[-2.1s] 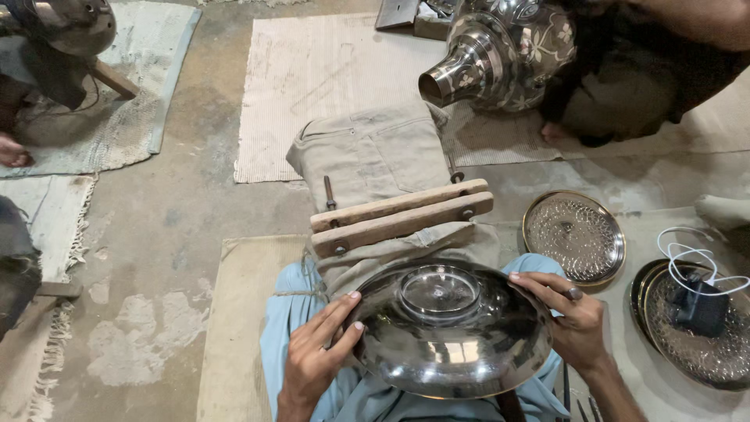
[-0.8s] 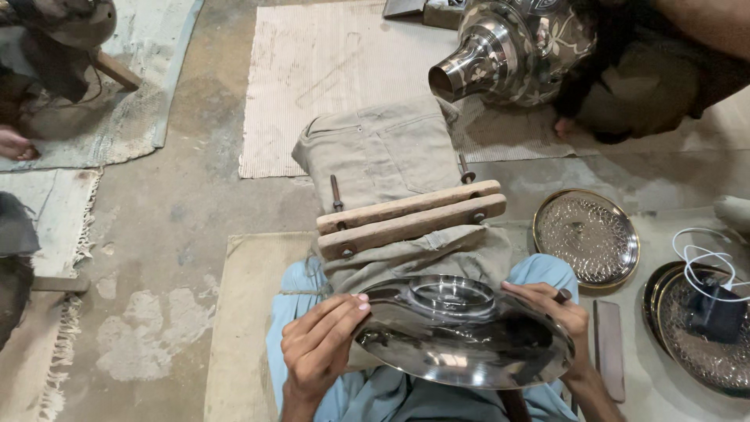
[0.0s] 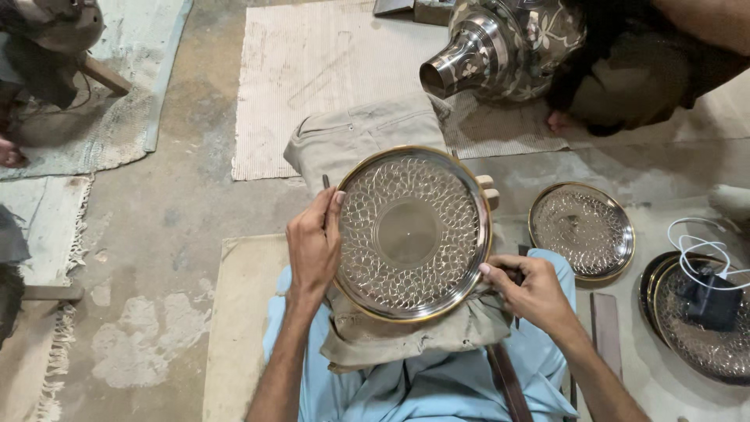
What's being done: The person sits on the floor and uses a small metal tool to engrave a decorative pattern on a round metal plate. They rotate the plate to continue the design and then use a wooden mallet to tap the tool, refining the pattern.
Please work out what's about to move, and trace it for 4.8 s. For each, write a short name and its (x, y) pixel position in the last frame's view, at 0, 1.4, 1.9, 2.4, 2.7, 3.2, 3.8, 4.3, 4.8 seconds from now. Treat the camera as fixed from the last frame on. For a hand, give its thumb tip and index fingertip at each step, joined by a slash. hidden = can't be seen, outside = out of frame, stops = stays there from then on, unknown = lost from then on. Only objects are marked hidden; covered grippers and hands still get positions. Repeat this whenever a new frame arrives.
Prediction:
small metal engraving tool: (519, 281) (447, 200) (445, 198) (443, 198) (442, 199) (442, 200) stops
left hand: (338, 197)/(336, 189) (329, 244)/(328, 225) (327, 246)/(326, 223) (327, 246)/(325, 224) (326, 247)/(323, 226) stops
right hand: (486, 269)/(481, 274) (423, 208)/(419, 196) (423, 210)/(422, 194) (420, 208)/(419, 194) (419, 207)/(418, 196) (418, 208)/(418, 198) (417, 208)/(416, 201) stops

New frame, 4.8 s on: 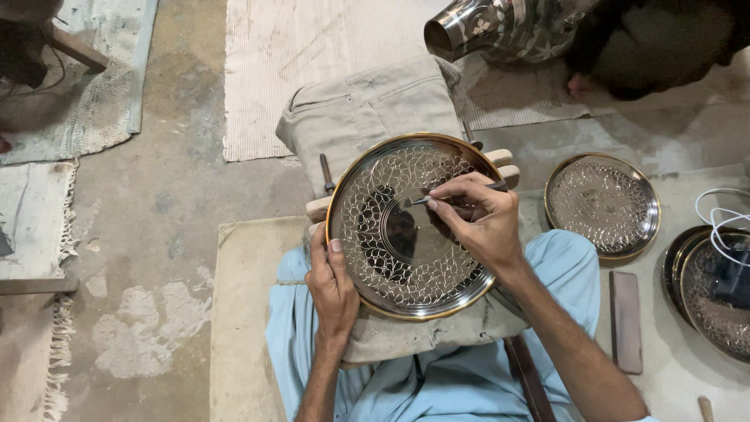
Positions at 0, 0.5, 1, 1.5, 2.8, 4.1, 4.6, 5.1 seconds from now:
small metal engraving tool: (459, 193) (461, 202) (462, 205) (463, 208) (466, 223) (472, 242) (476, 202) (456, 204)
right hand: (435, 202)/(434, 194) (436, 211)/(435, 204) (437, 214)/(436, 207) (439, 215)/(437, 209) (441, 232)/(438, 226) (448, 254)/(444, 246) (452, 209)/(450, 199) (430, 206)/(431, 196)

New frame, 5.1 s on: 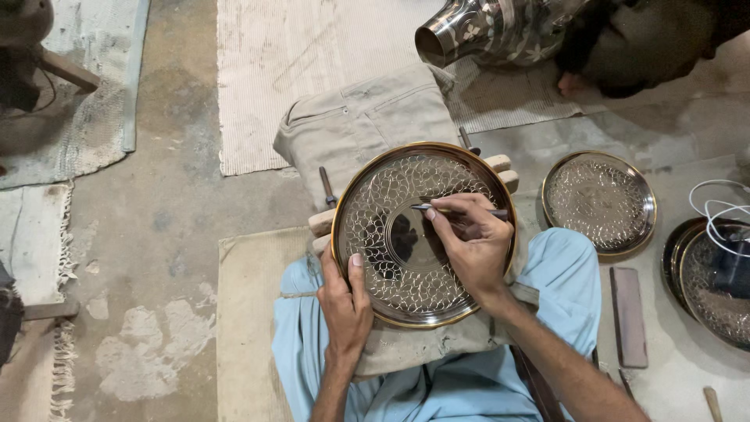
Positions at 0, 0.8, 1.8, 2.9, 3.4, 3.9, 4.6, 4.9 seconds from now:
small metal engraving tool: (459, 210) (457, 209) (456, 213) (454, 218) (453, 218) (449, 223) stops
right hand: (433, 213)/(434, 203) (430, 210)/(433, 200) (429, 212)/(431, 205) (428, 219)/(429, 211) (427, 218)/(429, 211) (422, 225)/(423, 216) stops

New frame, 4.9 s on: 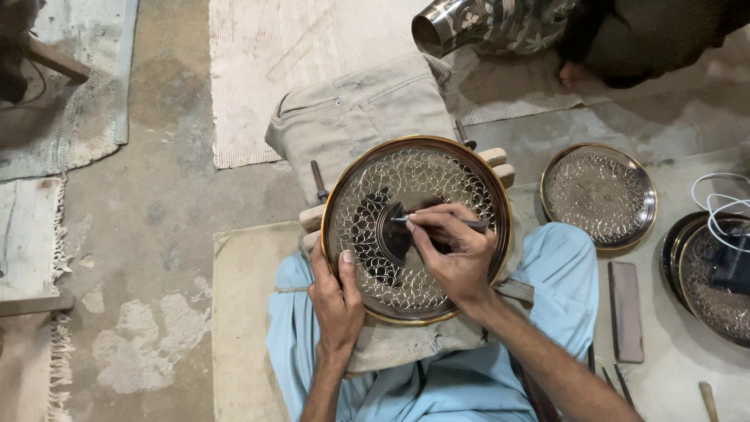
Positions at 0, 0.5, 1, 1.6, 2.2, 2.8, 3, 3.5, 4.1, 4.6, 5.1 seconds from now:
small metal engraving tool: (439, 223) (439, 224) (436, 225) (434, 228) (433, 228) (431, 227) (429, 227) (431, 226) (479, 186) (453, 176) (449, 181)
right hand: (412, 226)/(413, 216) (413, 225)/(413, 216) (410, 229)/(411, 220) (408, 233)/(407, 222) (407, 233)/(406, 223) (405, 235)/(404, 225) (406, 237)/(403, 229) (404, 236)/(402, 227) (451, 199)/(443, 192) (423, 202)/(415, 195) (420, 206)/(414, 198)

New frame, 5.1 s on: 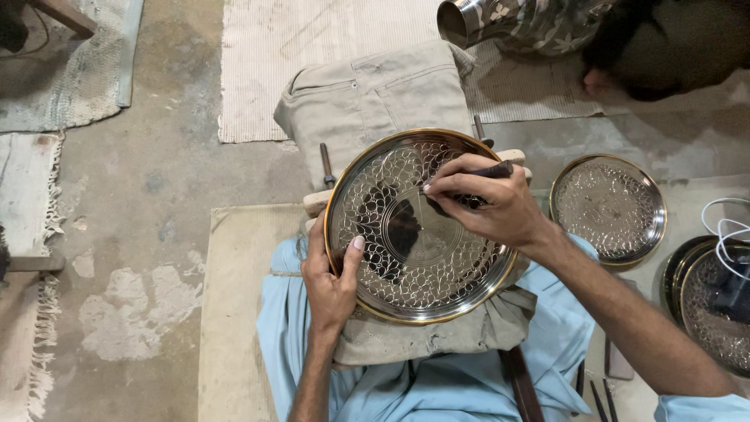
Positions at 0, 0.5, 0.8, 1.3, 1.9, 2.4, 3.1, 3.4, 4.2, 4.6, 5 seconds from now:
small metal engraving tool: (469, 178) (470, 177) (471, 176) (468, 176) (469, 174) (473, 177) (478, 180) (481, 184) (493, 197) (498, 203) (500, 208)
right hand: (436, 201)/(431, 192) (436, 198)/(432, 192) (438, 200)/(433, 192) (437, 200)/(433, 193) (440, 203)/(437, 196) (444, 206)/(439, 200) (450, 210)/(446, 202) (455, 211)/(450, 204) (464, 219)/(460, 211) stops

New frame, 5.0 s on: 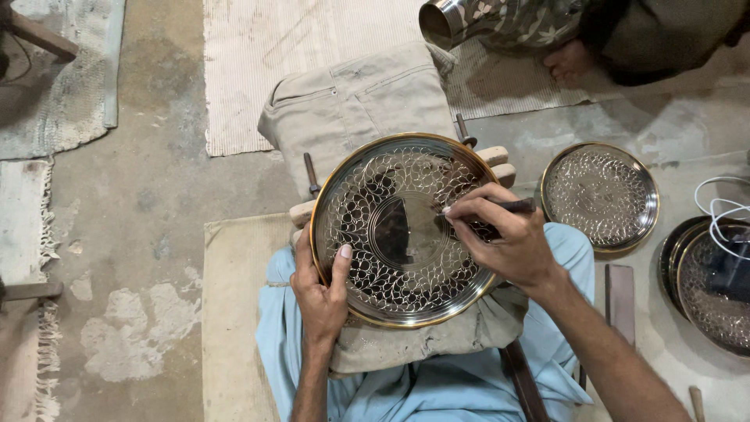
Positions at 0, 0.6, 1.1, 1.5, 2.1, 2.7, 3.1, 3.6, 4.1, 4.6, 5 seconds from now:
small metal engraving tool: (486, 207) (494, 212) (495, 189) (492, 213) (492, 216) (492, 220) (491, 227) (492, 235) (493, 236) (491, 240) (491, 243)
right hand: (453, 224)/(450, 214) (458, 218)/(458, 211) (459, 198)/(458, 192) (457, 217)/(455, 208) (457, 219)/(456, 209) (457, 220)/(455, 210) (456, 226)/(455, 217) (457, 231)/(456, 220) (457, 231)/(459, 221) (456, 236)/(457, 228) (453, 240)/(454, 230)

